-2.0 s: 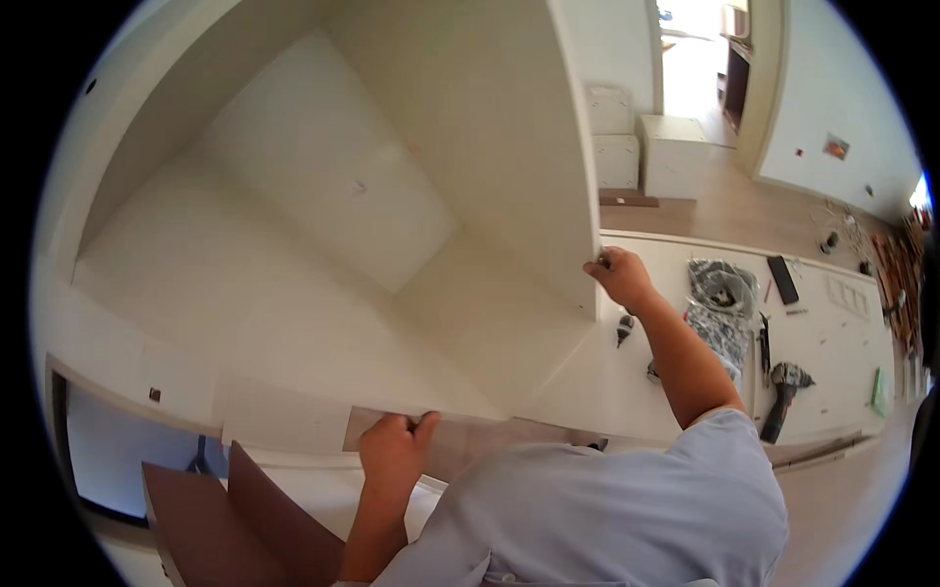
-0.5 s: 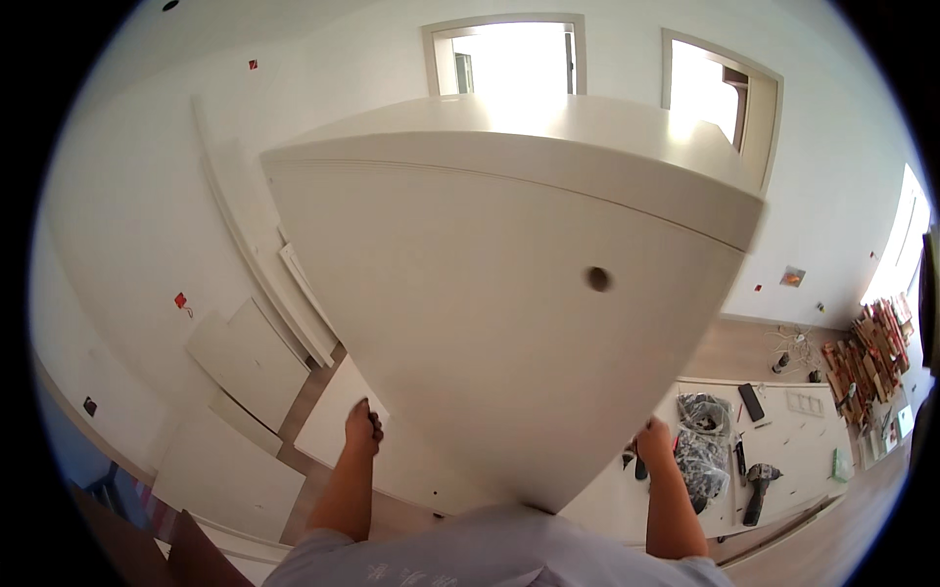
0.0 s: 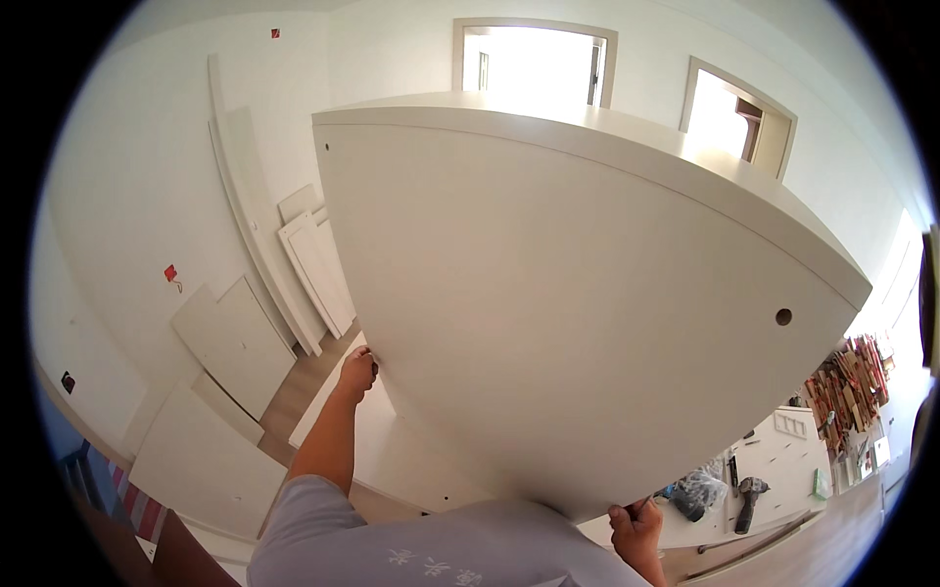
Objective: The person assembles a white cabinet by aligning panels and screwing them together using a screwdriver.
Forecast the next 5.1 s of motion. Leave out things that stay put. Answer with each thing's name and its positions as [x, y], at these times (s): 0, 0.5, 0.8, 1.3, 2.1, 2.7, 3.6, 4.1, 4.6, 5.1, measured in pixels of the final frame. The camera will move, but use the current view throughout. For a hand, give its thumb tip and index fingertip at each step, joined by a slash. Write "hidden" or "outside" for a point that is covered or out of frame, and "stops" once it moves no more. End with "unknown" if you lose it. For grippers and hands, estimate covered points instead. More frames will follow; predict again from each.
white cabinet: [566, 301] [551, 284] [549, 356] stops
green-handled screwdriver: [632, 512] [652, 508] hidden hidden [387, 422] [407, 428] [308, 313] [220, 227] [217, 203] [197, 204]
metal cam lock: hidden hidden hidden hidden hidden hidden [418, 205] [336, 173] [340, 170] [295, 168]
handful of metal cam locks: [373, 368] [375, 407] [383, 458] [364, 450] hidden hidden [288, 162] [305, 143] hidden hidden
left hand: [372, 358]/[381, 351] [372, 393]/[377, 380] [379, 438]/[381, 446] [357, 432]/[370, 439] [323, 396]/[329, 403] [339, 390]/[345, 394] [288, 161]/[308, 119] [296, 145]/[319, 124] stops
right hand: [614, 510]/[616, 510] [659, 487]/[654, 492] [755, 457]/[755, 453] [469, 472]/[462, 442] [397, 436]/[387, 414] [415, 438]/[406, 421] [306, 372]/[278, 337] [201, 281]/[194, 254] [189, 256]/[195, 216] [178, 247]/[173, 252]

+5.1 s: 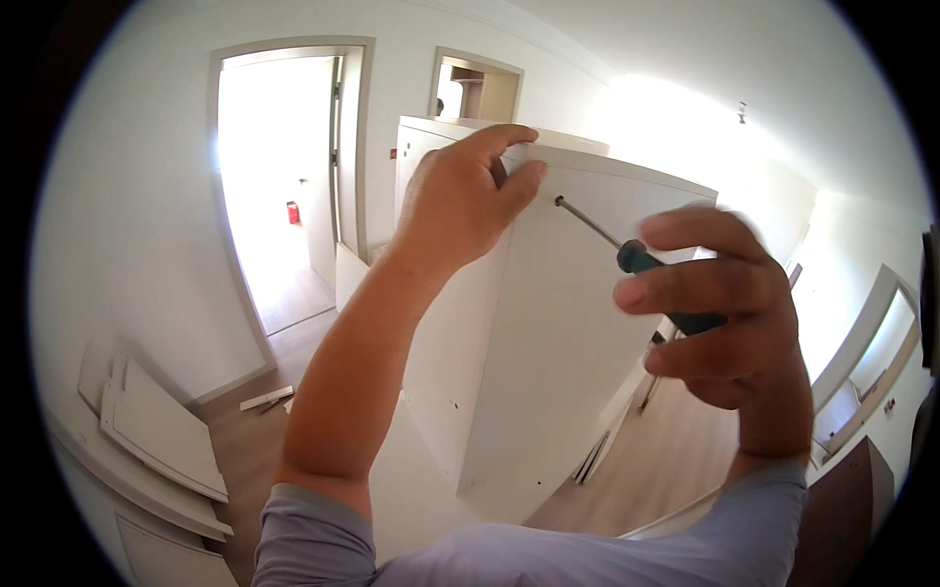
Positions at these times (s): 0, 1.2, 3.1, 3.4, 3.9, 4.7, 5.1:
green-handled screwdriver: [634, 257] [653, 269] [485, 505] [493, 496] [489, 502] [747, 285] [757, 254]
metal cam lock: hidden hidden hidden [424, 508] [423, 486] [725, 233] [727, 223]
left hand: [533, 171]/[520, 146] [534, 182]/[520, 147] [414, 520]/[422, 520] [418, 506]/[424, 506] [420, 486]/[424, 481] [474, 175]/[466, 128] [513, 166]/[496, 140]
right hand: [669, 332]/[676, 343] [747, 359]/[730, 345] [519, 482]/[513, 485] [531, 474]/[523, 479] [527, 505]/[512, 505] [759, 310]/[758, 303] [769, 273]/[776, 261]

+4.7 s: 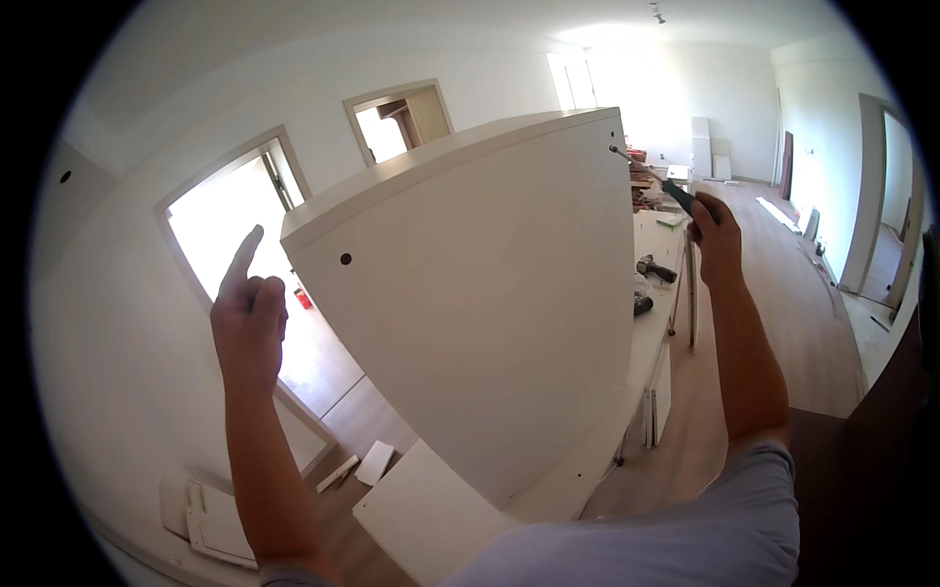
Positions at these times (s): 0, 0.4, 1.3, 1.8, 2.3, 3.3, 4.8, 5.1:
green-handled screwdriver: [668, 186] [659, 149] [658, 142] [659, 243] [538, 512] [508, 532] [545, 526] [541, 529]
metal cam lock: hidden hidden hidden hidden hidden [447, 548] [508, 500] [508, 500]
handful of metal cam locks: hidden hidden hidden hidden hidden [445, 560] outside outside
left hand: [277, 279]/[264, 241] [297, 254]/[288, 236] [296, 249]/[287, 230] [317, 348]/[317, 329] [444, 560]/[447, 556] [433, 543]/[446, 548] outside/[438, 586] outside
right hand: [694, 206]/[693, 198] [682, 162]/[685, 144] [664, 143]/[684, 152] [667, 239]/[681, 259] [546, 500]/[560, 505] [516, 526]/[526, 527] [547, 533]/[550, 536] [543, 537]/[549, 537]

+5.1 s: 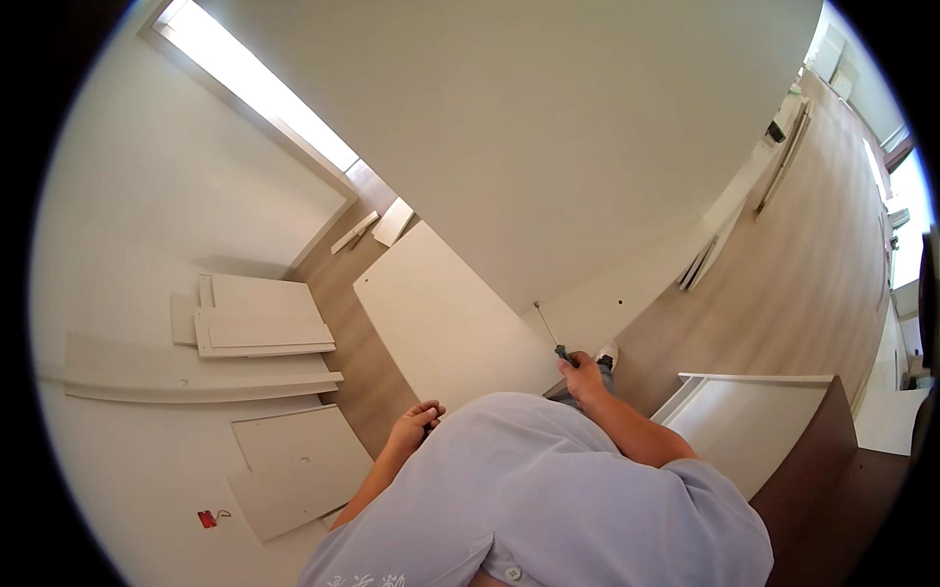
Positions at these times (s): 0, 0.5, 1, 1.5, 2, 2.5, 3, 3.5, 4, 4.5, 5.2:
green-handled screwdriver: [560, 349] [553, 349] [559, 344] [562, 355] [573, 345] [642, 305] [679, 281] [712, 264] [704, 264] stops
metal cam lock: hidden hidden hidden hidden hidden [585, 294] [648, 263] [696, 225] [686, 226] stops
handful of metal cam locks: [429, 427] [431, 421] [431, 428] hidden hidden hidden [630, 257] hidden hidden hidden hidden
left hand: [433, 408]/[436, 404] [432, 398]/[436, 407] [426, 406]/[436, 417] [450, 390]/[453, 396] [520, 333]/[521, 338] [585, 285]/[583, 290] [651, 259]/[644, 259] [580, 295]/[578, 310] [530, 360]/[524, 359] [521, 362]/[520, 352] [519, 364]/[518, 360]
right hand: [558, 361]/[564, 361] [559, 349]/[550, 360] [555, 346]/[562, 355] [559, 358]/[562, 373] [578, 354]/[578, 350] [647, 313]/[645, 311] [682, 289]/[679, 281] [718, 270]/[713, 273] [709, 264]/[706, 273] stops

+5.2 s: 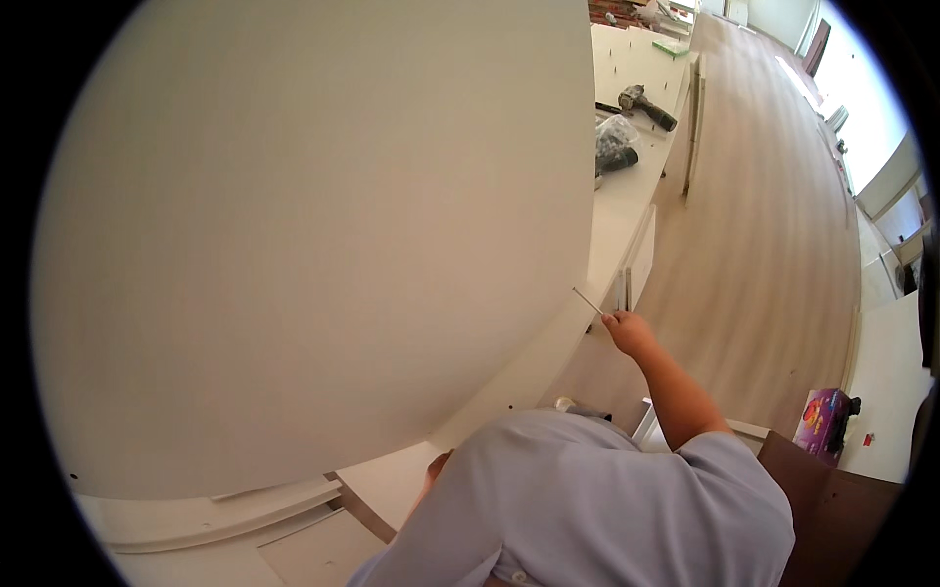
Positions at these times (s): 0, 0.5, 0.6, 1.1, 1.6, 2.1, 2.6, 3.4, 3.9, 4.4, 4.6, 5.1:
green-handled screwdriver: [604, 316] [600, 327] [601, 341] [537, 402] [447, 490] [399, 516] [369, 527] [331, 510] [272, 461] [237, 466] [185, 450] [89, 361]
metal cam lock: hidden hidden hidden hidden hidden hidden hidden [300, 474] [255, 417] [215, 406] [156, 370] [82, 290]
handful of metal cam locks: hidden hidden hidden [435, 484] [392, 530] [370, 535] [335, 510] hidden hidden hidden hidden hidden
left hand: [458, 461]/[458, 455] [461, 463]/[460, 456] [462, 458]/[463, 452] [428, 475]/[438, 474] [385, 514]/[390, 515] [363, 520]/[370, 521] [343, 515]/[348, 512] [300, 473]/[306, 474] [244, 419]/[252, 425] [234, 328]/[241, 342] [177, 243]/[187, 245] [80, 230]/[73, 216]
right hand: [604, 318]/[614, 326] [602, 318]/[601, 343] [604, 330]/[602, 354] [536, 403]/[550, 405] [442, 492]/[460, 485] [397, 521]/[405, 511] [366, 534]/[376, 527] [334, 525]/[342, 519] [277, 480]/[275, 481] [242, 473]/[243, 485] [203, 467]/[186, 471] [105, 392]/[89, 380]

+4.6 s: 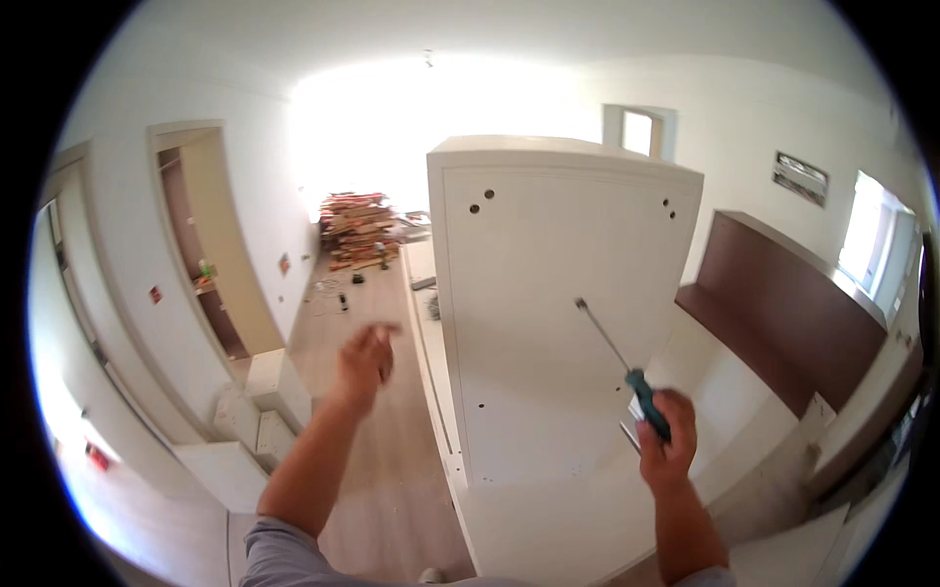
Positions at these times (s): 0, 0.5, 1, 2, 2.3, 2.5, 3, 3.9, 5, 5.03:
green-handled screwdriver: [636, 380] [566, 267] [568, 243] [525, 539] [487, 549] [474, 530] [477, 545] [561, 513] [731, 266] [734, 269]
metal cam lock: [580, 304] [513, 206] stops
metal cam lock: hidden hidden hidden hidden hidden hidden [455, 503] [550, 446] [674, 213] [679, 215]
left hand: [388, 329]/[402, 332] [467, 168]/[482, 152] [479, 168]/[495, 155] [435, 427]/[434, 434] [431, 480]/[427, 486] [446, 480]/[443, 483] [455, 505]/[453, 499] [486, 479]/[499, 462] [478, 188]/[478, 159] [479, 189]/[479, 159]
right hand: [645, 423]/[658, 400] [596, 335]/[592, 286] [593, 278]/[612, 253] [516, 550]/[522, 548] [479, 562]/[494, 554] [467, 547]/[483, 536] [468, 560]/[484, 548] [546, 531]/[570, 518] [750, 288]/[762, 271] [752, 290]/[764, 274]

